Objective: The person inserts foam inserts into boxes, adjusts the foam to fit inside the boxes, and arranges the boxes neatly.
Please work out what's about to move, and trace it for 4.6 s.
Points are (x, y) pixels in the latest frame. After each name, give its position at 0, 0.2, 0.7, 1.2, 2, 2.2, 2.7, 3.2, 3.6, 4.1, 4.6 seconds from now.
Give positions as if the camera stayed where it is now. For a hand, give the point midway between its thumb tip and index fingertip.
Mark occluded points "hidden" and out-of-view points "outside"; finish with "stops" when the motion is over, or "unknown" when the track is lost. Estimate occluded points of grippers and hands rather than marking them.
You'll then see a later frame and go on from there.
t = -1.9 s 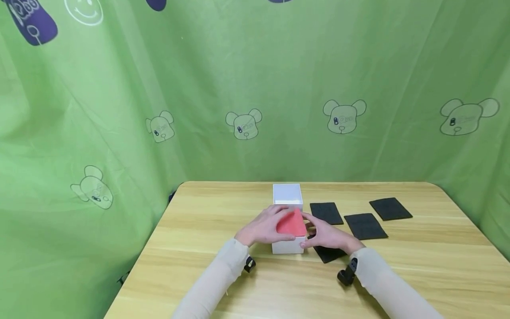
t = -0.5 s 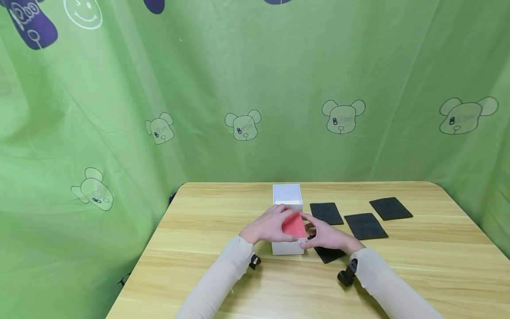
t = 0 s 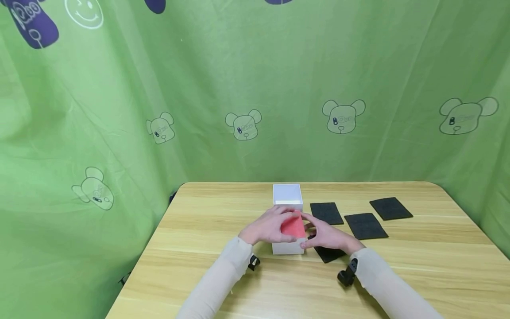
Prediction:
left hand: (311, 225) (312, 223) (312, 224) (313, 224) (312, 225) (313, 226) (312, 225) (303, 226) (301, 226) (296, 226) (293, 226)

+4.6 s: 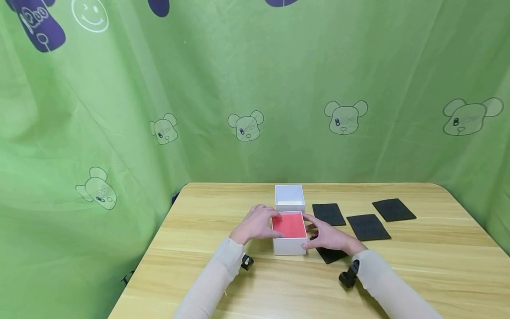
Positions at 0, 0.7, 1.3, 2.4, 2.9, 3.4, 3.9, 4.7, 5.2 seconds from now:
left hand: (295, 227) (293, 224) (283, 198) (292, 197) stops
right hand: (313, 226) (313, 226) (312, 227) (322, 233) (343, 239) (342, 243) (342, 244) (341, 241) (340, 240)

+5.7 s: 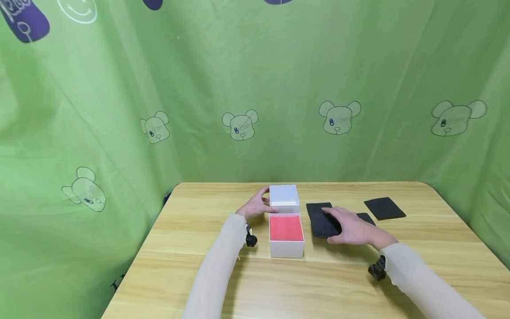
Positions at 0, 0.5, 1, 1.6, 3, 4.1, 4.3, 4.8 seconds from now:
black foam sheet: (326, 225) (320, 206) (302, 195) (289, 196) (283, 195) stops
right hand: (336, 222) (329, 203) (312, 194) (299, 194) (293, 194) stops

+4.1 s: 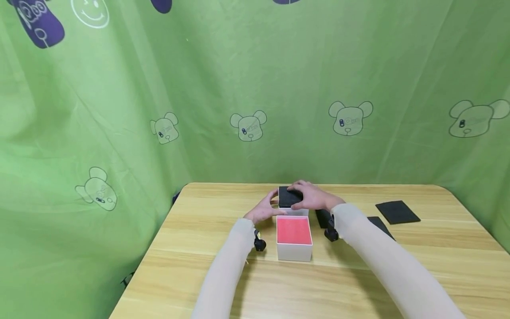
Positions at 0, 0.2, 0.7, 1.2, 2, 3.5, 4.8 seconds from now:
right hand: (301, 197) (301, 198) (301, 198) (300, 196) (297, 196) (303, 199) (314, 203)

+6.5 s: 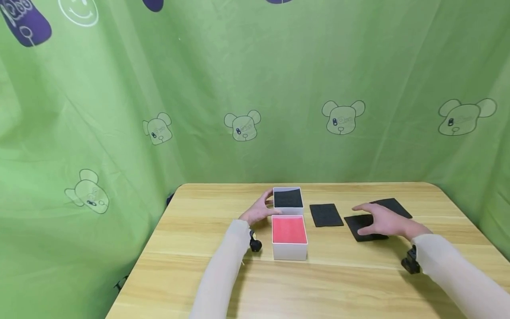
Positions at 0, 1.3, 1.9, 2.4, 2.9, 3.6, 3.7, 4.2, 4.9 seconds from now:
black foam sheet: (363, 226) (364, 228) (363, 227) (361, 228) (359, 221) (345, 209) (342, 206) (318, 196) (296, 196)
right hand: (365, 219) (370, 226) (368, 226) (367, 226) (362, 219) (351, 206) (347, 204) (326, 194) (306, 194)

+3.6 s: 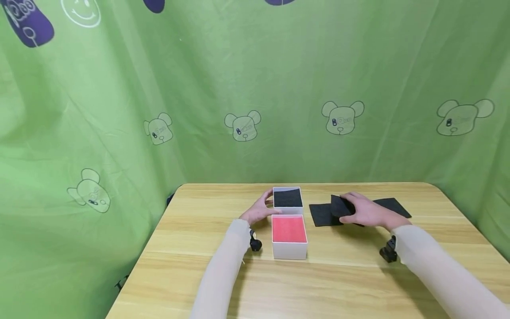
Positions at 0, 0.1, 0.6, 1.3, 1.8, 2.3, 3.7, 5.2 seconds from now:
black foam sheet: (344, 207) (341, 204) (319, 195) (297, 195) (292, 194) (288, 195) stops
right hand: (350, 206) (347, 204) (325, 194) (305, 194) (299, 194) (296, 194) stops

